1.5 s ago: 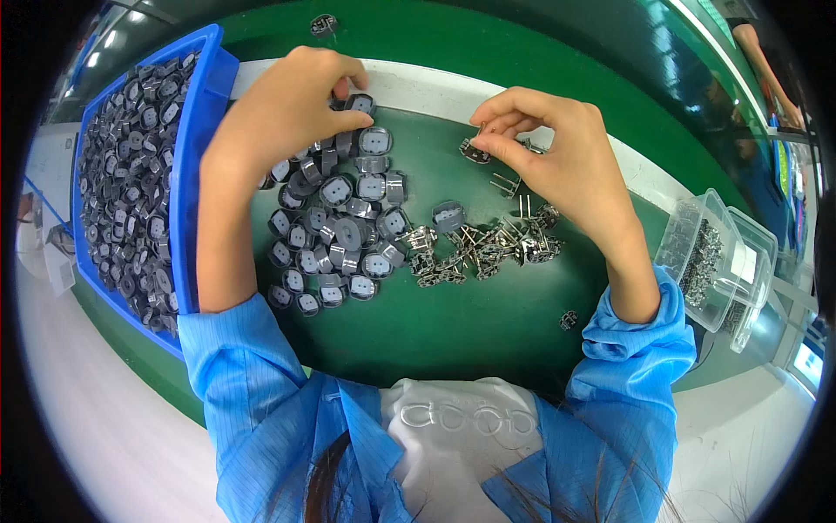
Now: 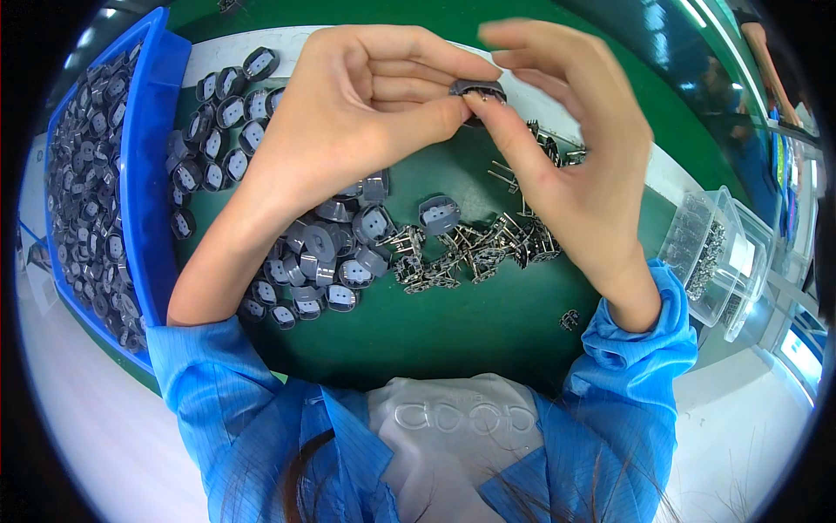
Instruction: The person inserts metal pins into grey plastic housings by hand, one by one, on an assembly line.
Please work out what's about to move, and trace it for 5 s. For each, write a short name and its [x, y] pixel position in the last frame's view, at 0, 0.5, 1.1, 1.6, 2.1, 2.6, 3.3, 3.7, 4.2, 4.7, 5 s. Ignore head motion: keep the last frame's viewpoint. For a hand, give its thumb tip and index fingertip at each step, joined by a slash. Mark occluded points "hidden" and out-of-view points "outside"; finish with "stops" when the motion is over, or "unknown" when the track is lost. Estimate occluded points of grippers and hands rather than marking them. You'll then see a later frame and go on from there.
grey plastic housing: [477, 89] [409, 7] hidden hidden hidden hidden hidden hidden hidden hidden hidden
grey plastic housing: hidden [351, 58] [351, 58] [475, 120] [482, 123] [486, 112] hidden hidden hidden hidden [211, 8]
metal pin insert: [506, 177] [506, 177] [502, 183] [497, 123] [498, 125] [497, 119] hidden hidden hidden hidden hidden
grey plastic housing: [349, 120] [349, 120] [349, 120] [349, 120] [349, 120] [349, 120] [349, 120] [349, 120] [383, 136] [460, 106] [474, 112]
metal pin insert: hidden hidden hidden hidden hidden hidden [529, 135] [535, 140] [504, 131] [487, 113] [496, 109]
left hand: [459, 118]/[482, 72] [368, 28]/[371, 3] [344, 56]/[362, 18] [473, 162]/[476, 100] [473, 161]/[476, 94] [458, 128]/[476, 72] outside outside [378, 145]/[399, 113] [449, 128]/[461, 91] [462, 144]/[475, 85]
right hand: [491, 93]/[495, 41] [517, 104]/[516, 55] [508, 176]/[505, 152] [513, 114]/[516, 86] [516, 115]/[515, 92] [529, 107]/[526, 94] [536, 98]/[539, 60] [515, 158]/[536, 117] [471, 164]/[503, 109] [469, 138]/[471, 95] [511, 100]/[509, 62]

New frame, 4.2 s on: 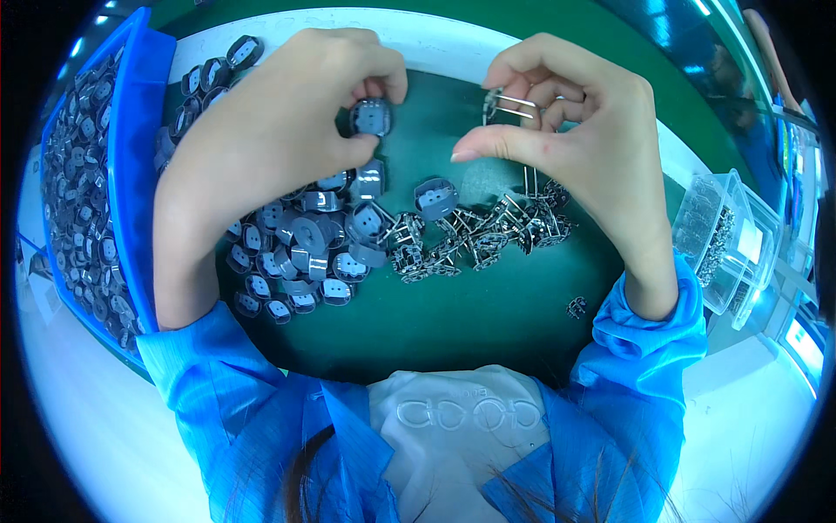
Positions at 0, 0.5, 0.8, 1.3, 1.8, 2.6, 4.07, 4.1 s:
grey plastic housing: [371, 118] [452, 83] [467, 88] [479, 102] [469, 71] hidden [174, 16] [174, 16]
metal pin insert: [500, 107] [480, 87] [490, 81] [494, 105] [478, 81] hidden hidden hidden
grey plastic housing: [436, 199] [436, 199] [436, 199] [436, 199] [436, 199] [436, 199] [450, 83] [454, 92]
metal pin insert: hidden hidden hidden hidden hidden [557, 144] [490, 100] [489, 102]
left hand: [369, 129]/[389, 94] [442, 107]/[454, 69] [456, 123]/[469, 62] [464, 144]/[476, 77] [449, 87]/[463, 32] outside [454, 117]/[464, 77] [461, 129]/[474, 82]
right hand: [467, 144]/[499, 85] [463, 115]/[464, 70] [507, 74]/[503, 33] [510, 86]/[505, 71] [476, 114]/[472, 57] [547, 153]/[538, 130] [498, 88]/[497, 63] [497, 89]/[497, 62]

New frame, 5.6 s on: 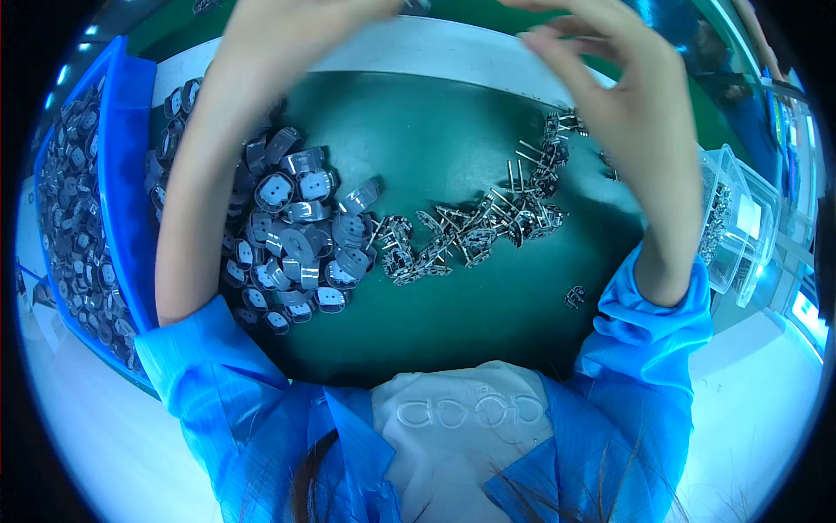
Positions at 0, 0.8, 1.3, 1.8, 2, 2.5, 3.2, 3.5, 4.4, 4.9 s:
grey plastic housing: [415, 5] [242, 6] [152, 37] [152, 37] [152, 37] [152, 37] hidden hidden hidden hidden
grey plastic housing: [359, 197] [364, 187] [414, 93] [426, 93] [430, 115] [434, 110] [436, 109] [418, 94] [171, 52] [120, 60]
metal pin insert: hidden hidden [515, 109] [464, 96] [454, 109] [457, 103] [457, 102] [442, 88] hidden hidden
left hand: outside [354, 203]/[383, 169] [424, 115]/[436, 77] [435, 127]/[445, 67] [437, 147]/[436, 85] [456, 147]/[458, 74] [419, 108]/[421, 72] [402, 99]/[410, 57] [192, 23]/[188, 4] [364, 97]/[355, 72]
right hand: [521, 52]/[513, 17] [506, 119]/[526, 99] [535, 115]/[559, 92] [485, 79]/[475, 56] [470, 91]/[462, 68] [471, 84]/[468, 60] [478, 87]/[463, 75] [452, 81]/[434, 28] [587, 96]/[587, 85] [521, 68]/[518, 54]

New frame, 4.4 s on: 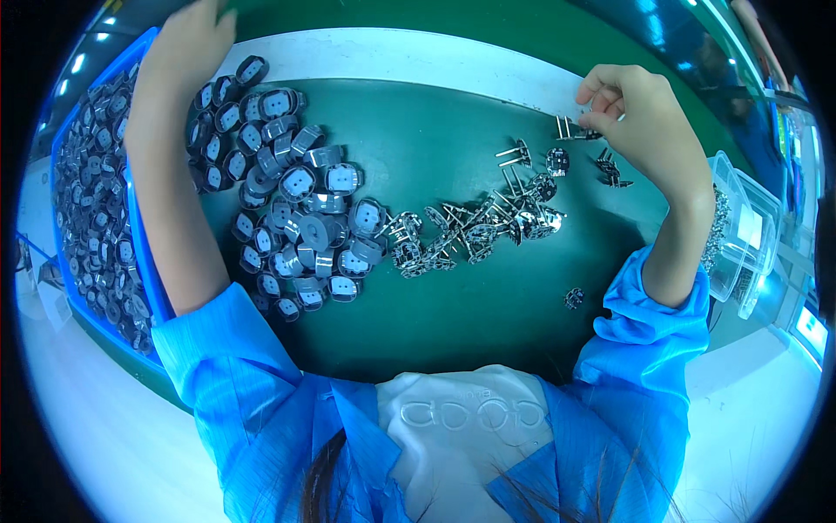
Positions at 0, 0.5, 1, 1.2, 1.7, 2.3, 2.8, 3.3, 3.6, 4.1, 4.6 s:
grey plastic housing: [239, 30] [185, 30] [185, 30] [185, 30] [185, 30] hidden hidden hidden hidden hidden hidden
grey plastic housing: hidden hidden [381, 95] [396, 96] [435, 113] [438, 108] [463, 70] hidden hidden hidden hidden
metal pin insert: hidden [520, 89] [474, 81] [473, 86] [446, 117] [444, 108] [470, 84] hidden hidden hidden hidden
grey plastic housing: hidden [466, 75] [466, 75] [466, 75] [466, 75] [466, 75] [466, 75] [466, 75] [466, 75] [429, 86] [461, 100]
metal pin insert: [572, 129] [572, 129] hidden hidden hidden hidden hidden [564, 124] [565, 131] [506, 94] [482, 101]
grey plastic housing: hidden [432, 101] [446, 112] stops
left hand: [235, 16]/outside [392, 99]/[386, 76] [374, 120]/[396, 86] [395, 124]/[422, 92] [443, 152]/[442, 88] [432, 128]/[436, 94] [438, 87]/[437, 39] outside [468, 54]/[479, 31] [417, 94]/[432, 62] [450, 122]/[466, 75]
right hand: [590, 109]/[590, 100] [529, 80]/[528, 68] [470, 63]/[470, 57] [479, 78]/[471, 58] [457, 102]/[454, 76] [463, 109]/[445, 72] [456, 68]/[448, 20] [567, 129]/[586, 115] [564, 141]/[560, 117] [514, 100]/[500, 77] [489, 90]/[481, 73]

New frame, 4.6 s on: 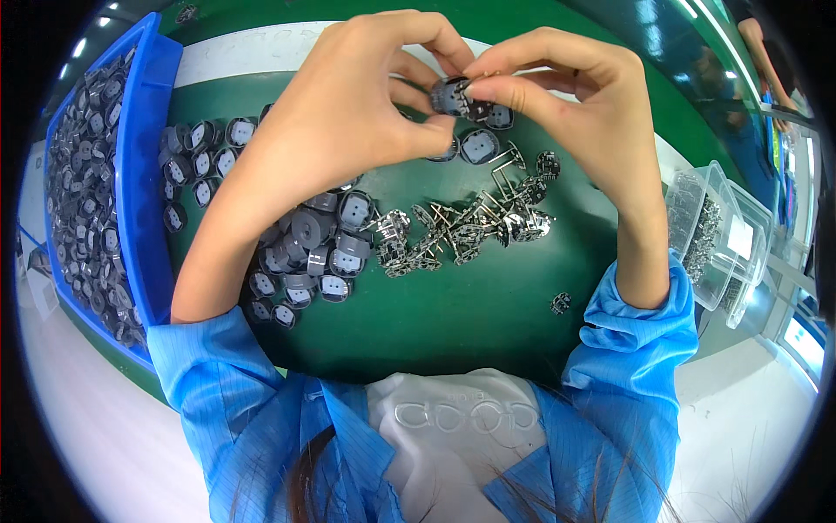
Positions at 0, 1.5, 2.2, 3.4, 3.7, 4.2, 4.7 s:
grey plastic housing: [449, 97] [473, 79] outside [254, 8] stops
grey plastic housing: [498, 115] [498, 115] [498, 115] [544, 159] [552, 171] [564, 144] [559, 72]
metal pin insert: hidden hidden [594, 175] [555, 163] [549, 170] [558, 145] [556, 70]
left hand: [438, 120]/[457, 73] [452, 116]/[480, 73] outside [531, 201]/[546, 146] [538, 206]/[546, 156] [529, 150]/[555, 110] [548, 60]/[558, 48]
right hand: [480, 89]/[472, 71] [467, 96]/[446, 54] [586, 177]/[599, 151] [567, 152]/[576, 131] [563, 165]/[571, 150] [557, 157]/[574, 87] [590, 141]/[597, 98]

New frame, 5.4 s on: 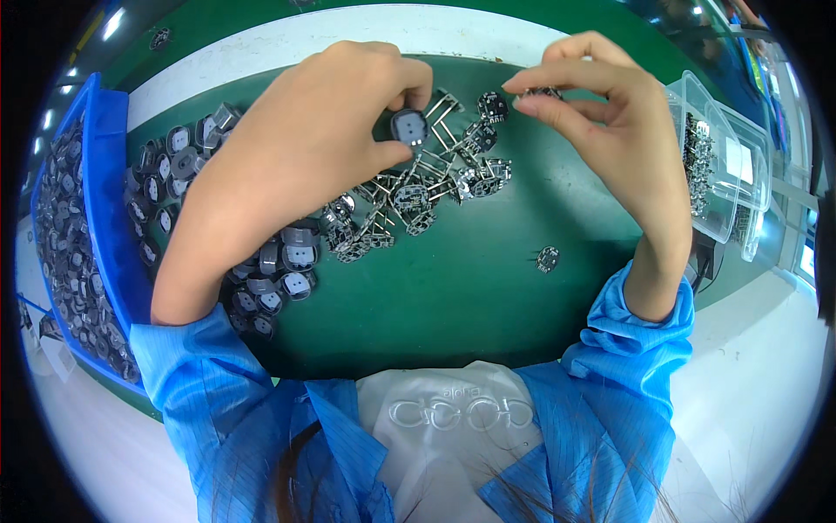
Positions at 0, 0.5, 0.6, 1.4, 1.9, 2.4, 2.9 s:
grey plastic housing: [409, 127] [467, 91] [468, 91] [473, 95] [474, 101] [464, 90] [467, 82]
metal pin insert: [539, 95] [502, 100] [503, 102] [487, 98] [484, 112] [475, 100] [482, 90]
left hand: [380, 139]/[404, 99] [450, 133]/[469, 67] [443, 131]/[472, 65] [456, 129]/[473, 68] [445, 120]/[478, 77] [445, 105]/[486, 69] [461, 117]/[487, 53]
right hand: [531, 109]/[522, 83] [517, 88]/[516, 58] [512, 90]/[513, 63] [503, 85]/[495, 64] [486, 83]/[484, 24] [471, 99]/[452, 39] [516, 83]/[509, 57]

